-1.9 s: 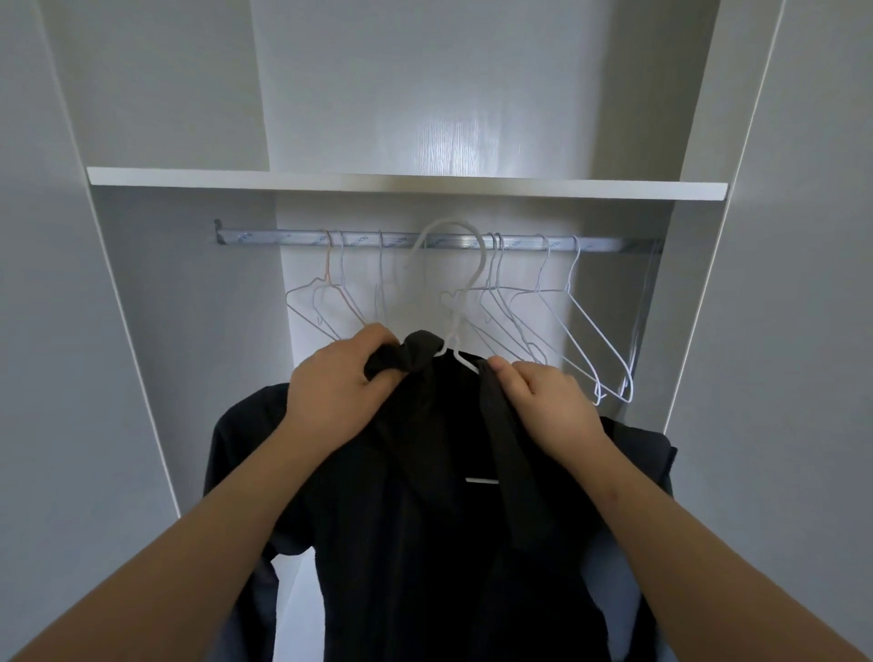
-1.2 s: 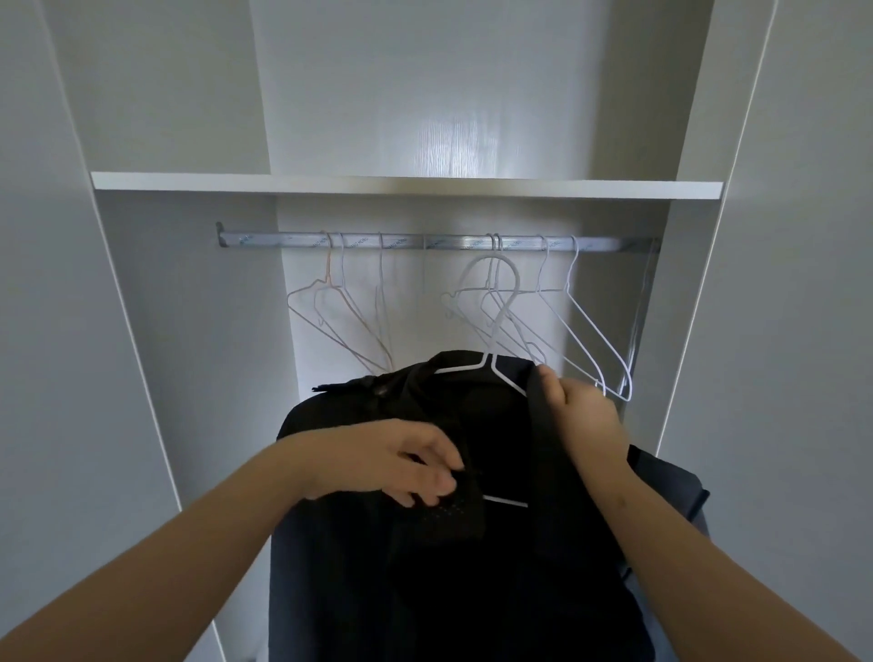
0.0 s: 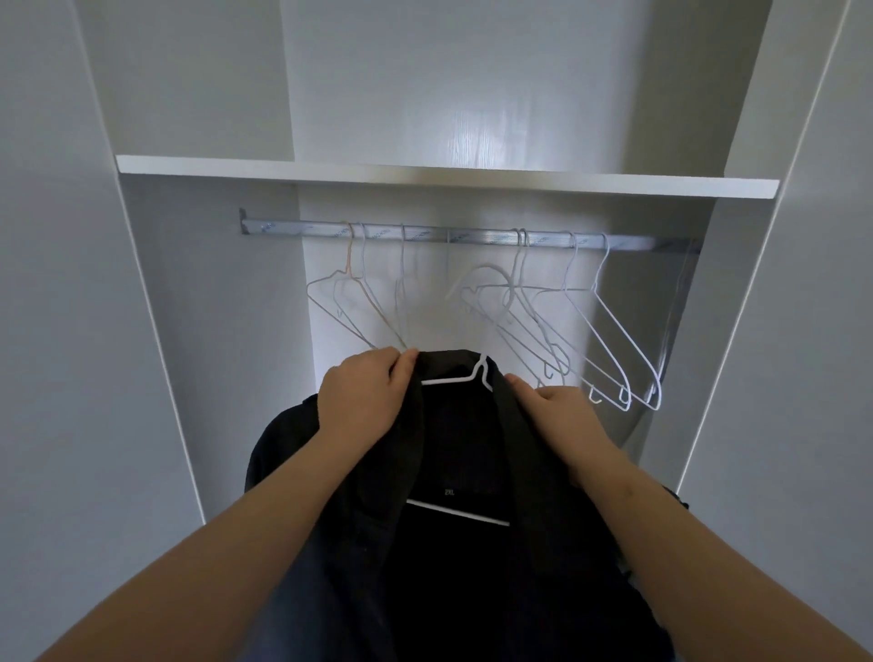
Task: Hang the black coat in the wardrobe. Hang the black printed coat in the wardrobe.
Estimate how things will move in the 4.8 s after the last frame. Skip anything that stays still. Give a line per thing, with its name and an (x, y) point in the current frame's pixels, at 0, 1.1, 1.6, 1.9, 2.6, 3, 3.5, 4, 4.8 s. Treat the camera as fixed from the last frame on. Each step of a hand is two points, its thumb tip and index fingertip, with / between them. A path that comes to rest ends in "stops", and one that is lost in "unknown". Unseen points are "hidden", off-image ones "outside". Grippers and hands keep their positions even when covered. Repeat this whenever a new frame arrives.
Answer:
black coat: (457, 532) (312, 373) (309, 379) (304, 389) (284, 427) (277, 405) (277, 405) (277, 405) hidden
white hanger: (484, 358) (280, 226) (265, 246) (261, 249) (261, 249) (261, 249) hidden hidden hidden
left hand: (408, 340)/(392, 377) (227, 275)/(234, 269) (225, 281)/(231, 275) (226, 297)/(235, 288) (215, 353)/(227, 343) (264, 501)/(276, 490) outside unknown
right hand: (506, 372)/(531, 417) (275, 259)/(261, 261) (261, 286)/(247, 282) (253, 291)/(248, 294) (252, 338)/(256, 342) (302, 509)/(307, 512) outside unknown

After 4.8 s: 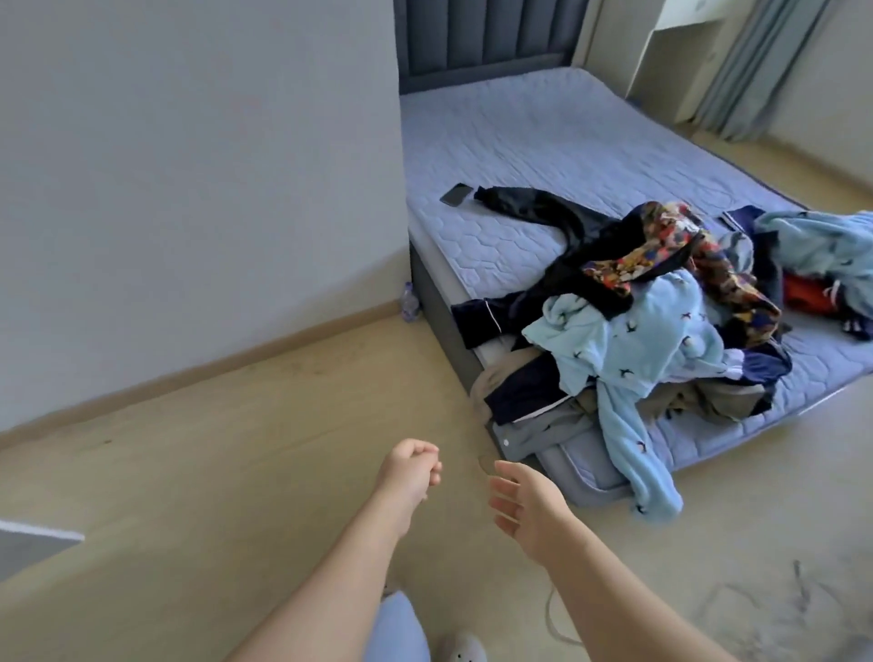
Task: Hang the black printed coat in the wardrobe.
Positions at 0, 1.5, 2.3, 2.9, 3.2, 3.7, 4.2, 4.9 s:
black coat with colorful bear print: (634, 252) (679, 215) (667, 171) (628, 189) (623, 200) (596, 208) (599, 207) (618, 213)
left hand: (429, 453)/(439, 453) (637, 280)/(616, 260) (598, 265)/(609, 270) (600, 244)/(590, 259) (594, 259)/(606, 253) (578, 237)/(581, 252) (577, 205)/(575, 196) (598, 232)/(599, 196)
right hand: (494, 467)/(488, 469) (653, 324)/(646, 331) (653, 257)/(645, 278) (614, 287)/(598, 277) (615, 267)/(604, 286) (604, 258)/(598, 258) (610, 237)/(614, 249) (646, 225)/(639, 214)

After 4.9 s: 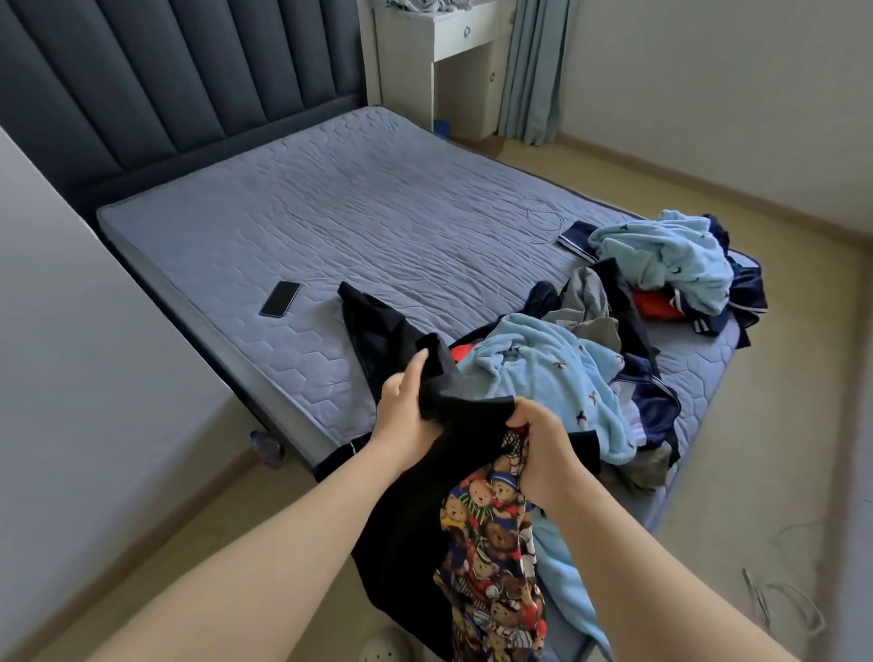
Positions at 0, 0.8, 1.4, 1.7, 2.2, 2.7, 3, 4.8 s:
black coat with colorful bear print: (457, 505) (458, 503) (368, 531) outside hidden hidden hidden hidden
left hand: (442, 418)/(426, 358) (447, 370)/(443, 393) (270, 403)/(272, 439) outside unknown
right hand: (501, 426)/(487, 420) (506, 376)/(520, 358) (323, 440)/(307, 356) (73, 572)/(30, 558) unknown

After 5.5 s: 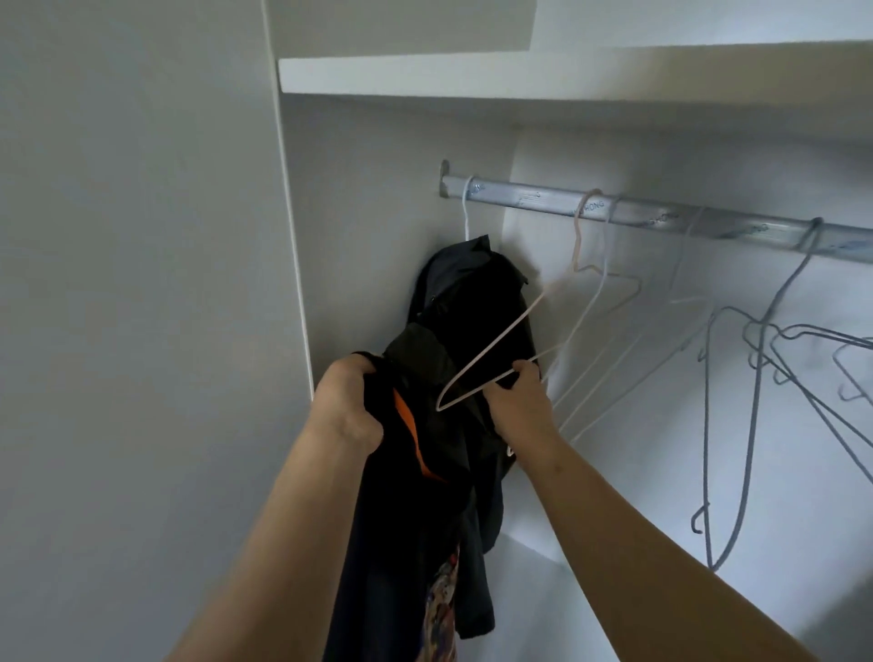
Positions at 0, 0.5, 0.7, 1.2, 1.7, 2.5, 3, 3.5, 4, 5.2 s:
black coat with colorful bear print: (396, 525) (394, 488) (386, 480) (383, 494) (360, 584) outside outside outside outside outside
pink hanger: (552, 307) (545, 309) (542, 316) (505, 317) (460, 413) (632, 649) outside outside outside outside
left hand: (386, 371)/(399, 369) (387, 354)/(401, 353) (388, 351)/(399, 347) (408, 356)/(415, 348) (407, 416)/(419, 377) (547, 538)/(574, 524) (551, 556)/(574, 552) (536, 515)/(536, 518) (508, 470)/(508, 472) outside/(739, 659)
right hand: (486, 379)/(509, 354) (484, 322)/(478, 319) (507, 321)/(503, 317) (477, 337)/(486, 358) (453, 504)/(468, 536) (638, 661)/outside outside outside outside outside

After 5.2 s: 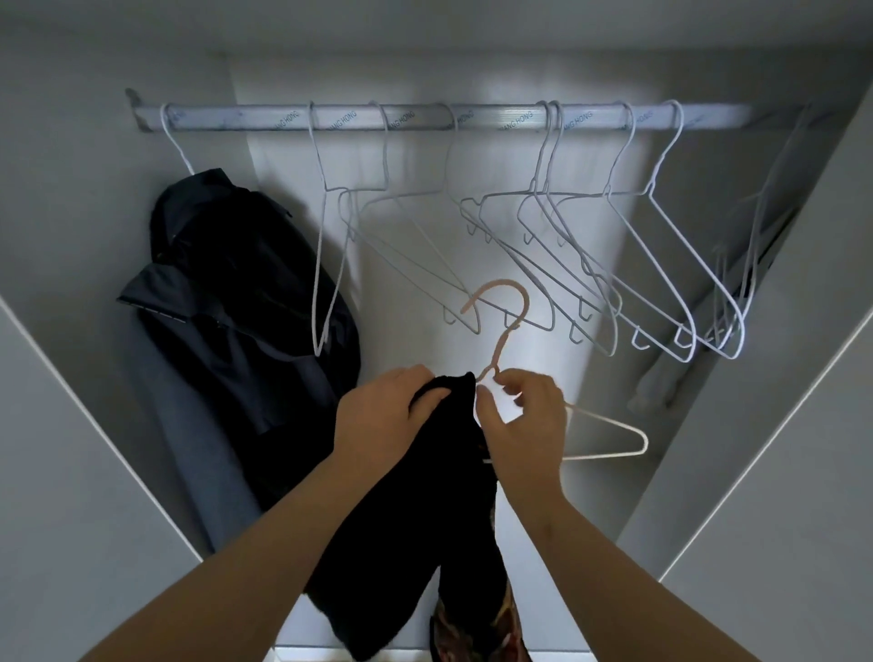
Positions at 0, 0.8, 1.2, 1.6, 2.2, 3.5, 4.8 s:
black coat with colorful bear print: (416, 525) (347, 524) (339, 522) (352, 528) (355, 527) (393, 526) (426, 555)
pink hanger: (494, 389) (389, 361) (355, 375) (367, 379) (369, 377) (406, 378) (451, 399)
left hand: (447, 377)/(434, 390) (339, 361)/(332, 356) (308, 385)/(297, 378) (317, 383)/(303, 397) (320, 382)/(317, 384) (355, 384)/(363, 381) (396, 393)/(358, 430)
right hand: (474, 380)/(485, 377) (499, 492)/(503, 485) (523, 463)/(516, 453) (567, 513)/(562, 487) (563, 515)/(541, 496) (505, 439)/(520, 392) (510, 415)/(544, 443)

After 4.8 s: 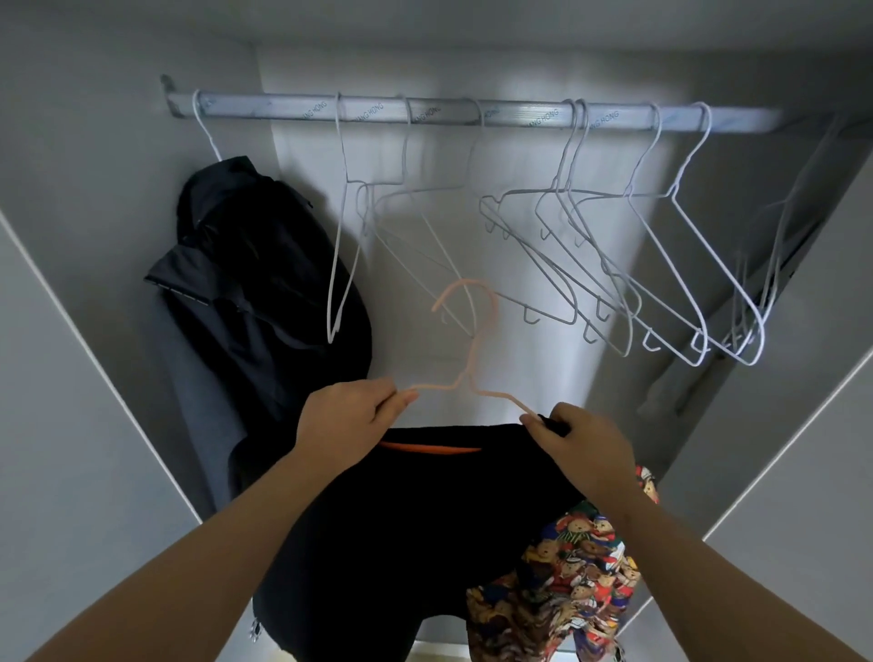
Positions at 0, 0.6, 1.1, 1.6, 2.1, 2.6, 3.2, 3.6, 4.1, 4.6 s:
black coat: (252, 334) (252, 334) (252, 334) (187, 334) (155, 295) (210, 284) (190, 290) (179, 306) (182, 318) (163, 361)
black coat with colorful bear print: (436, 539) (439, 546) (382, 516) (272, 453) (241, 333) (267, 301) (271, 316) (261, 325) (251, 346) (254, 389)
pink hanger: (467, 389) (438, 398) (330, 386) (261, 311) (248, 171) (257, 146) (276, 176) (258, 177) (266, 176) (266, 176)
left hand: (414, 380)/(374, 414) (381, 404)/(374, 412) (272, 373)/(279, 368) (211, 311)/(226, 305) (200, 189)/(216, 185) (228, 246)/(238, 228) (183, 258)/(215, 247) (198, 267)/(193, 229) (206, 339)/(188, 310) (212, 538)/(221, 512)
right hand: (523, 408)/(557, 438) (471, 415)/(510, 430) (359, 432)/(372, 448) (286, 342)/(283, 354) (266, 190)/(254, 195) (279, 179)/(264, 179) (281, 191)/(285, 205) (250, 247)/(275, 224) (241, 306)/(274, 290) (278, 534)/(298, 511)

